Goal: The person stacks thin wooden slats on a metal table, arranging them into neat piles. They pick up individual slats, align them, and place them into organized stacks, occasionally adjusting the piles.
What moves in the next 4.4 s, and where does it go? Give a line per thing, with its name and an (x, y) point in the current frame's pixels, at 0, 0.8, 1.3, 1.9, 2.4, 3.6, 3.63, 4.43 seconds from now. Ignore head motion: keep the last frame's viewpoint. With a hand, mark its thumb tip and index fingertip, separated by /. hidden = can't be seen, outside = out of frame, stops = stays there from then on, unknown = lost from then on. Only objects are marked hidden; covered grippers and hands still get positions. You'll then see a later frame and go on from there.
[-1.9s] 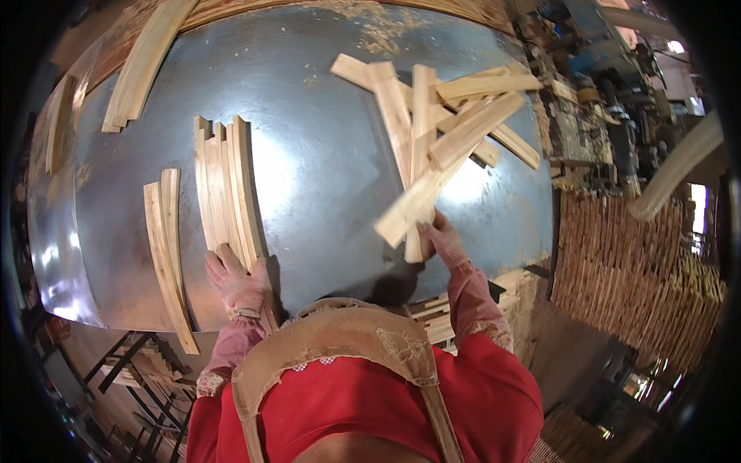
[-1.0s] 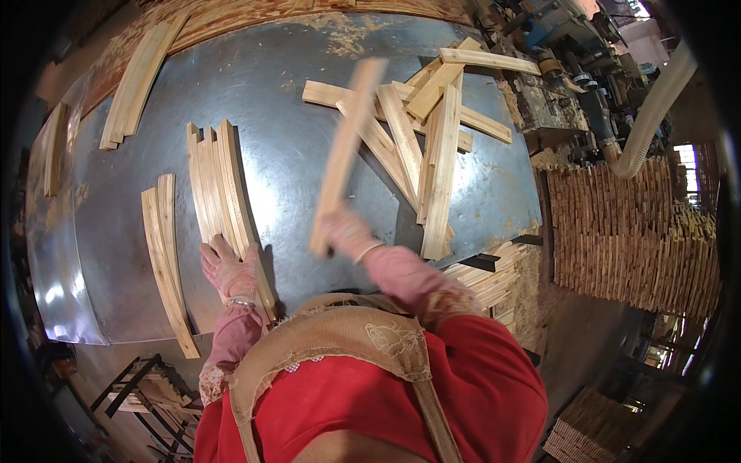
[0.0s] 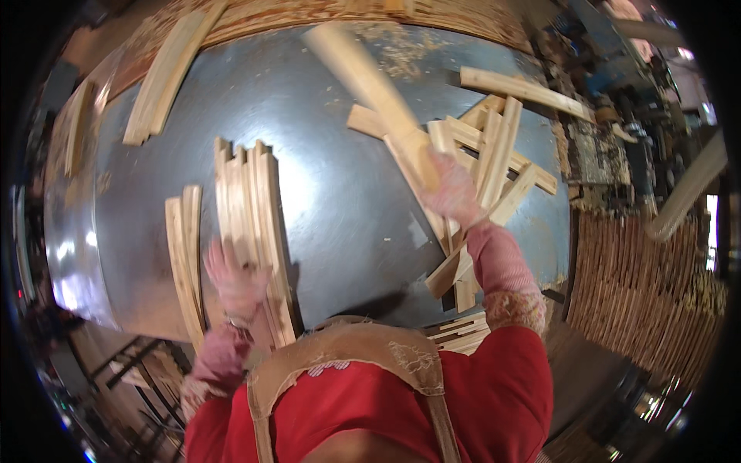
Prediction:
wide pale wooden slat: (182, 272) (183, 247) (188, 278) stops
knotty wooden slat: (380, 104) (392, 174) (392, 174) (392, 174) (392, 174) (392, 174) (392, 174) (301, 62)
pale wooden slat: (486, 229) (497, 236) (304, 249) (296, 252) (284, 251) hidden hidden hidden
pale wooden slat: hidden hidden hidden (479, 202) (452, 254) (297, 234) (292, 235) hidden
pale wooden slat: hidden hidden hidden hidden (460, 216) (470, 179) (465, 177) (296, 215)
left hand: (267, 265)/(232, 236) (200, 288)/(172, 272) (260, 277)/(232, 252) (279, 282)/(257, 257) (315, 298)/(307, 269) (299, 274)/(286, 264) (298, 274)/(285, 264) (311, 282)/(284, 262)
right hand: (424, 186)/(430, 150) (485, 228)/(502, 219) (306, 263)/(319, 249) (473, 202)/(488, 205) (404, 315)/(431, 295) (478, 216)/(467, 209) (470, 218)/(461, 211) (375, 84)/(381, 62)

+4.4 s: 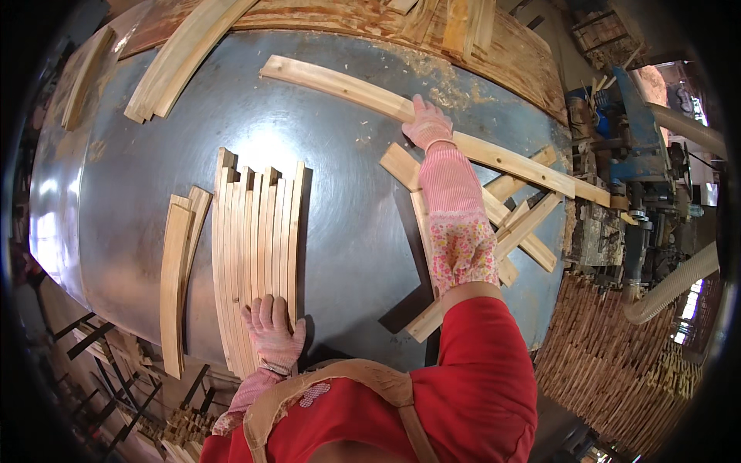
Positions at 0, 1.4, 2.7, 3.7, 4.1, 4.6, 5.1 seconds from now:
knotty wooden slat: (342, 86) (381, 123) (381, 123) (381, 123) (381, 123) (397, 173) (329, 257)
pale wooden slat: hidden (441, 324) (441, 324) (438, 273) (331, 257) (331, 257) hidden
left hand: (302, 321)/(278, 298) (305, 310)/(276, 276) (323, 314)/(308, 282) (330, 321)/(308, 284) stops
right hand: (407, 122)/(420, 99) (321, 340)/(327, 314) (360, 297)/(372, 273) (415, 274)/(431, 249) (353, 177)/(363, 157) (405, 188)/(408, 186) (415, 187)/(423, 161)

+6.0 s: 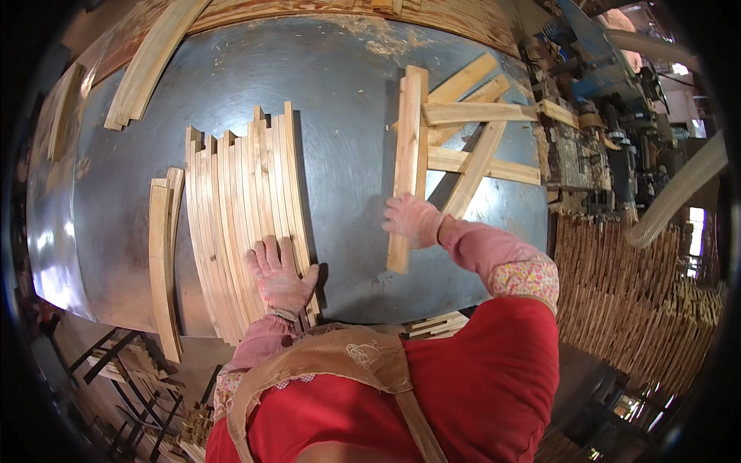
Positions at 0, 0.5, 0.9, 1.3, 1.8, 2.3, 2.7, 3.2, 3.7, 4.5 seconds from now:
bundle of aligned wooden slats: (245, 220) (245, 220) (245, 220) (262, 239) (261, 229) (242, 217) (216, 95) (261, 238) (252, 237) (165, 265)
wide pale wooden slat: (161, 272) (161, 272) (161, 272) (161, 272) (161, 272) (161, 272) (161, 272) (161, 272) (157, 264) (115, 276)
pale wooden slat: (405, 168) (404, 182) (309, 225) hidden hidden hidden hidden hidden hidden hidden
tan wooden slat: (420, 150) (420, 150) (412, 167) (318, 235) hidden hidden hidden hidden hidden hidden
left hand: (315, 269)/(283, 240) (315, 261)/(285, 230) (317, 263)/(286, 230) (209, 249)/(185, 238) (212, 209)/(193, 200) (171, 218)/(165, 186) (126, 207)/(109, 154) (206, 275)/(182, 248) (189, 287)/(158, 270) (137, 307)/(117, 300)
right hand: (402, 232)/(392, 222) (388, 211)/(408, 181) (383, 203)/(408, 177) (337, 279)/(341, 252) (299, 185)/(322, 165) (288, 162)/(308, 124) (300, 125)/(324, 81) (341, 270)/(340, 247) (308, 236)/(323, 213) (190, 289)/(203, 247)

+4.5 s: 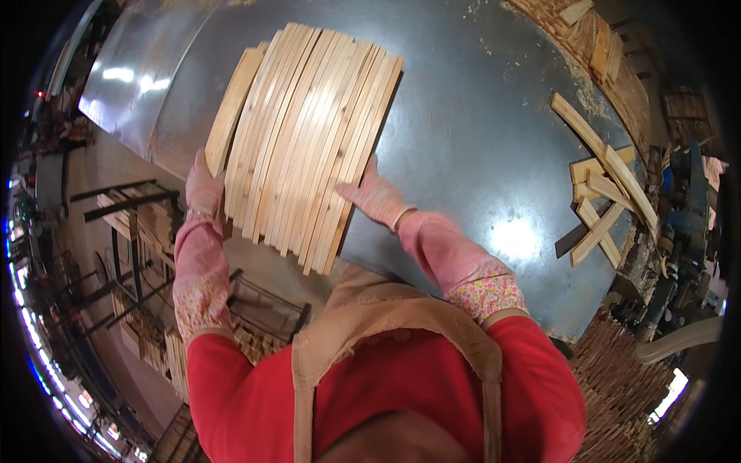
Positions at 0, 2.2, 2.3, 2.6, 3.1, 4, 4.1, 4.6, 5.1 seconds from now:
wide pale wooden slat: (227, 122) (270, 161) stops
pale wooden slat: hidden (411, 196) (392, 160) (371, 175) hidden hidden hidden hidden hidden
small bunch of wooden slats: hidden (566, 138) (571, 128) (527, 126) (351, 166) (378, 166) (376, 167) hidden hidden
pinkish wooden slat: hidden hidden hidden (558, 193) (558, 193) (458, 198) (451, 194) (359, 166) hidden
pale wooden slat: hidden hidden hidden (549, 240) (549, 240) (549, 240) (549, 240) (549, 240) (544, 167)
left hand: (226, 169)/(201, 149) (345, 259)/(336, 240) (332, 233)/(323, 213) (463, 224)/(446, 182) (319, 202)/(290, 174) (365, 258)/(363, 239) (361, 258)/(356, 235) (343, 235)/(345, 207) (518, 249)/(510, 231)
right hand: (339, 186)/(370, 154) (565, 183)/(586, 153) (563, 181)/(587, 149) (501, 179)/(529, 140) (356, 209)/(375, 195) (471, 179)/(455, 169) (462, 174)/(451, 166) (486, 228)/(496, 197) (557, 205)/(558, 186)

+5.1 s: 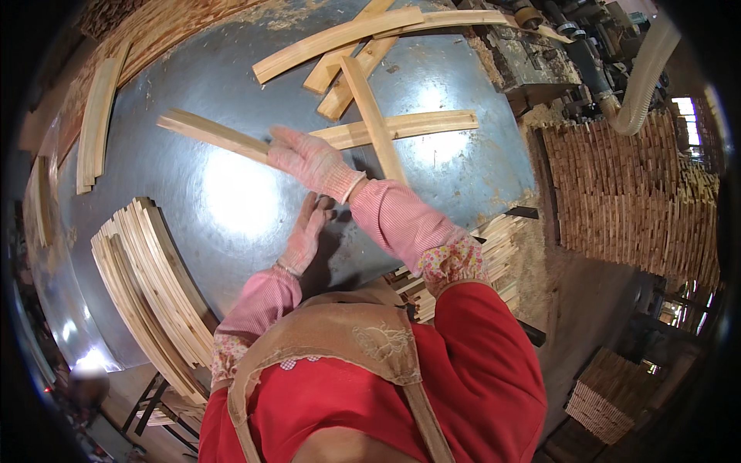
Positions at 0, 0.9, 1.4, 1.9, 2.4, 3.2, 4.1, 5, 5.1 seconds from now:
pale wooden slat: (243, 145) (183, 259) (181, 247) hidden hidden hidden hidden hidden hidden
tan wooden slat: (374, 125) (370, 145) (207, 219) (181, 253) hidden hidden hidden hidden hidden
pale wooden slat: (399, 126) (399, 126) (395, 129) (259, 184) (179, 240) hidden hidden hidden hidden
tan wooden slat: (336, 38) (336, 38) (336, 38) (336, 38) (193, 92) (186, 123) (202, 172) hidden hidden
pale wooden slat: hidden hidden hidden hidden hidden (345, 45) (345, 96) (227, 203) (217, 208)
golden wooden slat: hidden hidden hidden hidden hidden hidden (373, 35) (331, 113) (328, 113)
left hand: (321, 211)/(317, 197) (191, 258)/(165, 238) (241, 283)/(225, 283) (220, 297)/(194, 296) (242, 262)/(214, 245) (226, 186)/(248, 187) (243, 204)/(242, 206) (245, 252)/(235, 249) (240, 263)/(225, 257)
right hand: (273, 158)/(277, 134) (378, 173)/(382, 161) (366, 155)/(369, 120) (228, 166)/(242, 156) (216, 124)/(197, 104) (299, 79)/(315, 76) (355, 142)/(370, 111) (295, 165)/(320, 135) (301, 161)/(326, 131)

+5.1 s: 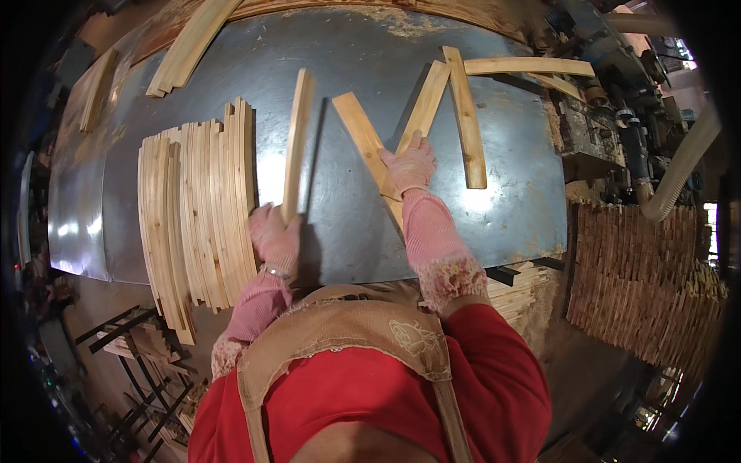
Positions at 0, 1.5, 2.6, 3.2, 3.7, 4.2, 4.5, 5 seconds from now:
golden wooden slat: (373, 156) (326, 160) (228, 239) (230, 446) (253, 440) (226, 438) hidden hidden
knotty golden wooden slat: (467, 116) (467, 116) (344, 158) (311, 212) (306, 216) (300, 222) (296, 226) (290, 174)
left hand: (296, 220)/(282, 211) (319, 219)/(306, 189) (243, 301)/(241, 299) (238, 442)/(247, 437) (259, 437)/(267, 435) (226, 420)/(234, 422) (214, 410)/(221, 417) (233, 249)/(222, 232)
right hand: (386, 152)/(415, 135) (335, 192)/(337, 187) (362, 164)/(355, 168) (304, 209)/(309, 203) (304, 177)/(303, 183) (296, 181)/(301, 191) (289, 200)/(294, 206) (308, 189)/(304, 179)

